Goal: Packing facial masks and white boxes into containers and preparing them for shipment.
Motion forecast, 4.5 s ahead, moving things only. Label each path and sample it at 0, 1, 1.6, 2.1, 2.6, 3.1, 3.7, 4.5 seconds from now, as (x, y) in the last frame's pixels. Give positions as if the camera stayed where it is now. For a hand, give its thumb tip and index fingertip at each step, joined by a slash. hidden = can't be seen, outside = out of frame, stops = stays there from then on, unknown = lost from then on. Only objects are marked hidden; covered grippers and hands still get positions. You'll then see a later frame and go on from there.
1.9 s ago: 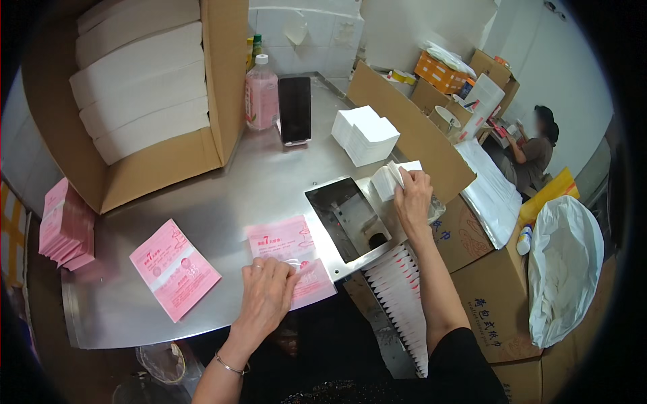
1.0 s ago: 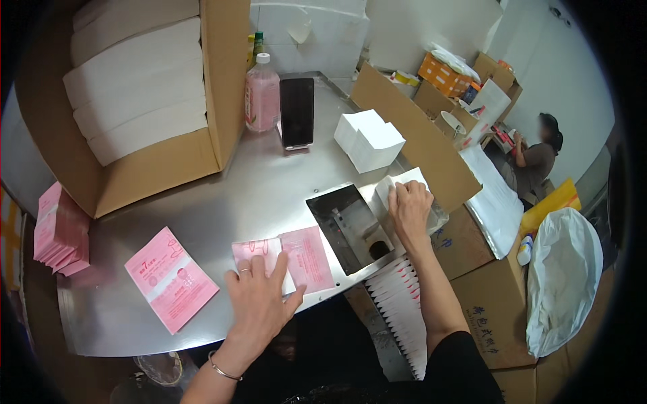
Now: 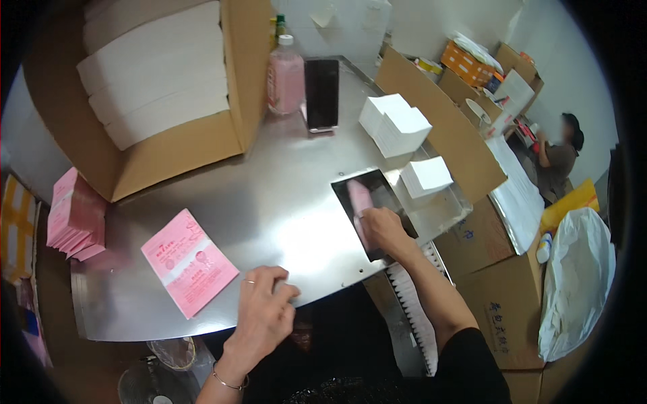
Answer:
pink tissue wrapper: hidden (314, 240) (315, 249) (325, 251) (382, 221) (382, 221) hidden hidden
pink tissue wrapper: hidden hidden hidden hidden hidden (318, 249) (305, 251) (312, 257)
pink tissue wrapper: hidden hidden hidden hidden hidden hidden (311, 227) (289, 251)
left hand: (284, 304)/(294, 289) (323, 283)/(311, 242) (329, 275)/(302, 243) (322, 285)/(324, 240) (200, 293)/(196, 282) (308, 290)/(317, 269) (310, 279)/(299, 246) (317, 287)/(300, 261)
right hand: (362, 220)/(365, 224) (318, 260)/(314, 242) (418, 187)/(418, 179) (323, 263)/(317, 246) (386, 203)/(388, 200) (418, 192)/(415, 173) (358, 237)/(352, 221) (414, 199)/(413, 180)

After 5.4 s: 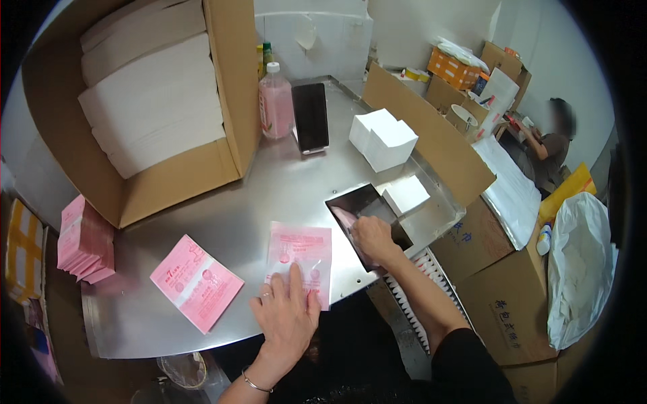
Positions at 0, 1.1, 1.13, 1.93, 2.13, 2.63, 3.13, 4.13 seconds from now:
pink tissue wrapper: (299, 265) (312, 271) (311, 272) (314, 268) (314, 266) (319, 271) (357, 232) hidden
folded white tissues: hidden (402, 191) (402, 193) (304, 262) (304, 267) hidden hidden hidden
folded white tissues: hidden hidden hidden hidden (396, 200) (319, 282) hidden hidden
left hand: (309, 299)/(293, 269) (304, 288)/(306, 282) (304, 288)/(305, 282) (317, 287)/(302, 261) (330, 285)/(307, 263) (314, 302)/(304, 269) (283, 301)/(275, 283) (252, 295)/(245, 272)
right hand: (354, 232)/(359, 238) (405, 198)/(406, 198) (406, 199)/(405, 196) (385, 211)/(389, 196) (399, 203)/(403, 203) (342, 296)/(332, 281) (364, 234)/(363, 228) (406, 203)/(411, 207)

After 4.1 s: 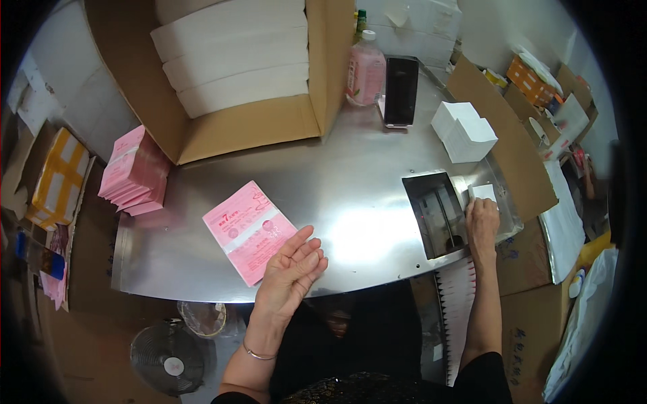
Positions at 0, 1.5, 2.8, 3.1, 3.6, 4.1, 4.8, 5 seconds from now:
pink tissue wrapper: hidden (376, 244) (366, 231) (368, 235) (384, 246) (422, 214) (449, 237) hidden
tall white tissue stack: (453, 122) (453, 122) (465, 158) (476, 157) stops
white tissue stack: (472, 140) (472, 140) (477, 178) (490, 185) stops
folded white tissues: (481, 195) (422, 206) (353, 250) (364, 252) hidden hidden hidden hidden
folded white tissues: hidden hidden hidden (488, 173) (397, 231) hidden hidden hidden
left hand: (310, 255)/(308, 230) (358, 279)/(364, 259) (372, 267)/(351, 238) (375, 266)/(356, 242) (370, 273)/(370, 242) (334, 267)/(339, 256) (356, 266)/(356, 259) (366, 264)/(364, 256)
right hand: (471, 202)/(475, 206) (425, 238)/(427, 218) (476, 152)/(478, 148) (481, 182)/(485, 183) (416, 254)/(411, 235) (426, 224)/(425, 218) (489, 184)/(489, 185) (488, 189)/(489, 180)

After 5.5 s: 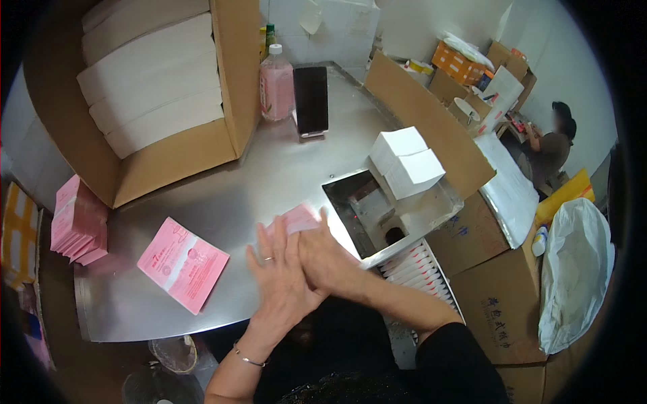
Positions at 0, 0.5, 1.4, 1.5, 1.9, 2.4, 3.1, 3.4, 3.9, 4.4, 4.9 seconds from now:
pink tissue wrapper: (300, 240) (306, 254) (335, 216) (356, 214) (380, 216) hidden hidden hidden hidden hidden hidden
pink tissue wrapper: hidden hidden hidden hidden hidden (290, 249) (280, 252) (287, 247) (266, 258) (293, 262) (355, 212)
pink tissue wrapper: hidden hidden hidden hidden hidden (263, 247) (292, 263) (305, 269) (305, 269) (291, 261) (279, 254)
folded white tissues: hidden hidden hidden hidden hidden hidden hidden hidden (412, 172) (302, 270) hidden
left hand: (315, 279)/(299, 240) (324, 275)/(304, 247) (293, 287)/(295, 256) (274, 292)/(279, 280) (188, 287)/(186, 275) (285, 280)/(296, 259) (298, 276)/(283, 241) (297, 266)/(279, 244) (284, 268)/(264, 262) (301, 298)/(289, 258) (297, 282)/(284, 247)
right hand: (306, 264)/(299, 249) (411, 178)/(414, 173) (339, 213)/(337, 209) (359, 219)/(358, 217) (409, 178)/(413, 178) (412, 181)/(414, 176) (316, 256)/(312, 247) (408, 177)/(413, 174) (417, 183)/(416, 167) (308, 292)/(296, 273) (361, 217)/(363, 223)

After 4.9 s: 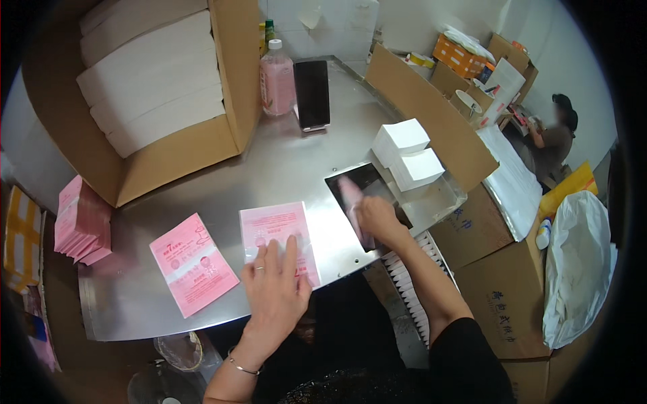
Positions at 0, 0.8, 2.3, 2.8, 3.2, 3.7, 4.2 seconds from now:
pink tissue wrapper: (354, 206) (387, 226) hidden hidden hidden hidden hidden
pink tissue wrapper: (278, 247) (288, 243) (314, 246) (325, 212) (371, 212) hidden hidden
pink tissue wrapper: hidden hidden hidden hidden hidden (323, 250) (306, 248)
folded white tissues: hidden hidden hidden hidden (401, 172) (365, 188) (298, 244)
left hand: (297, 277)/(284, 241) (291, 268)/(291, 249) (318, 273)/(301, 250) (296, 279)/(295, 238) (188, 288)/(185, 278) (317, 277)/(318, 255) (304, 274)/(294, 248)
right hand: (360, 210)/(362, 216) (414, 173)/(414, 173) (412, 182)/(411, 167) (326, 212)/(322, 205) (398, 184)/(402, 172) (375, 215)/(371, 195) (361, 217)/(363, 203)

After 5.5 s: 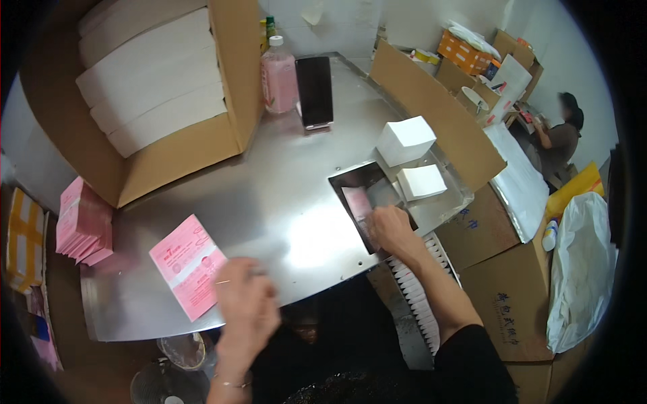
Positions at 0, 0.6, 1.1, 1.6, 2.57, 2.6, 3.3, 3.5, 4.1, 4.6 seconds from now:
pink tissue wrapper: (359, 208) (390, 220) hidden hidden hidden hidden hidden hidden hidden hidden
pink tissue wrapper: hidden (325, 247) (315, 241) (308, 245) (379, 211) (379, 211) hidden hidden hidden hidden
pink tissue wrapper: hidden hidden hidden hidden hidden hidden (321, 249) (307, 234) (299, 247) (314, 251)
folded white tissues: hidden hidden hidden hidden (407, 183) (407, 183) (317, 271) (308, 264) (282, 244) (320, 272)
left hand: (260, 298)/(260, 280) (309, 281)/(313, 269) (321, 269)/(309, 236) (323, 262)/(305, 240) (199, 287)/(190, 268) (199, 285)/(190, 266) (314, 287)/(307, 255) (326, 277)/(309, 239) (321, 263)/(297, 236) (318, 262)/(299, 252)
right hand: (374, 215)/(373, 213) (416, 190)/(415, 174) (336, 253)/(330, 240) (419, 189)/(420, 182) (392, 203)/(397, 201) (403, 197)/(409, 193) (342, 284)/(329, 270) (304, 248)/(303, 236) (421, 185)/(422, 190) (395, 137)/(399, 137)

